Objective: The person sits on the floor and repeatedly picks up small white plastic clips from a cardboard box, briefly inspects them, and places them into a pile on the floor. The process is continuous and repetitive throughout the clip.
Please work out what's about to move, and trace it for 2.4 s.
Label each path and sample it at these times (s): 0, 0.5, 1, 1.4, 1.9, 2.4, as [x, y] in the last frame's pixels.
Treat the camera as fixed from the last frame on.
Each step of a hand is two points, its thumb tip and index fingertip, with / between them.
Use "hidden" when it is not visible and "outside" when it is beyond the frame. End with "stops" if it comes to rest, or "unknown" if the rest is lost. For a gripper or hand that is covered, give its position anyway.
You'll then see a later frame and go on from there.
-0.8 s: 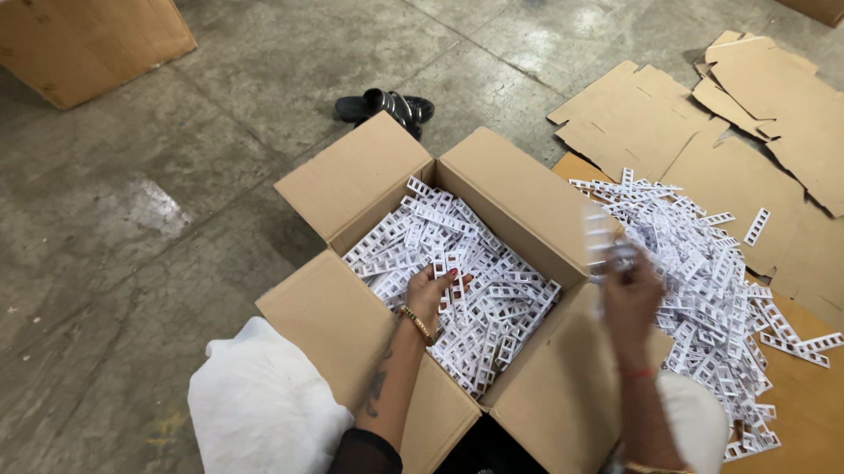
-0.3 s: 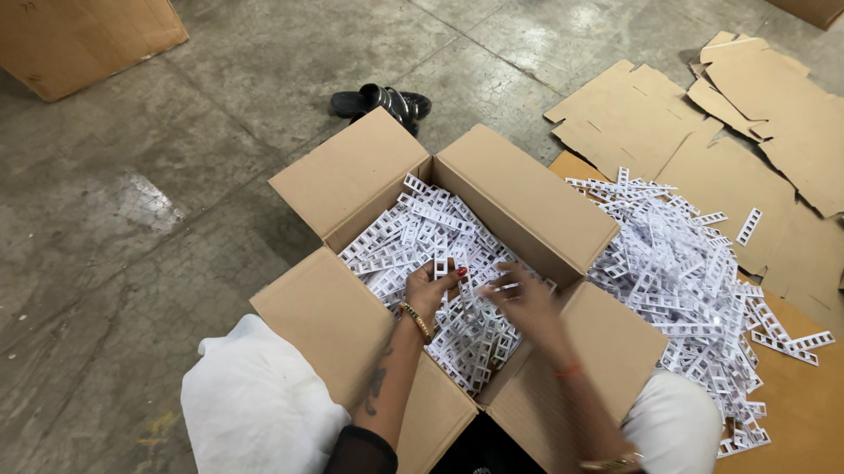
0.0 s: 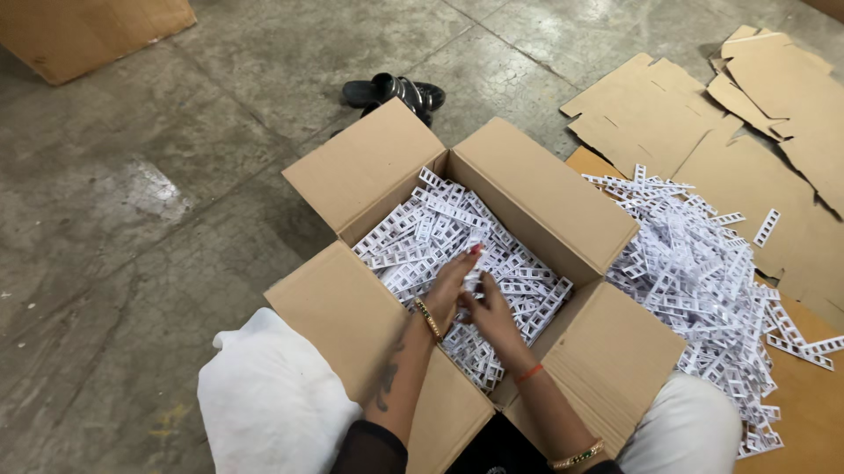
small bunch of white plastic clips: [473, 274] [701, 249] hidden hidden hidden hidden
handful of white plastic clips: hidden hidden hidden [470, 298] [479, 271] [448, 271]
left hand: [472, 258]/[481, 263] [516, 342]/[472, 311] [497, 338]/[477, 306] [507, 340]/[476, 305] [478, 298]/[452, 275] [471, 273]/[438, 260]
right hand: [462, 292]/[474, 278] [679, 266]/[707, 256] [665, 270]/[696, 252] [676, 275]/[691, 265] [638, 276]/[638, 269] [462, 310]/[474, 284]

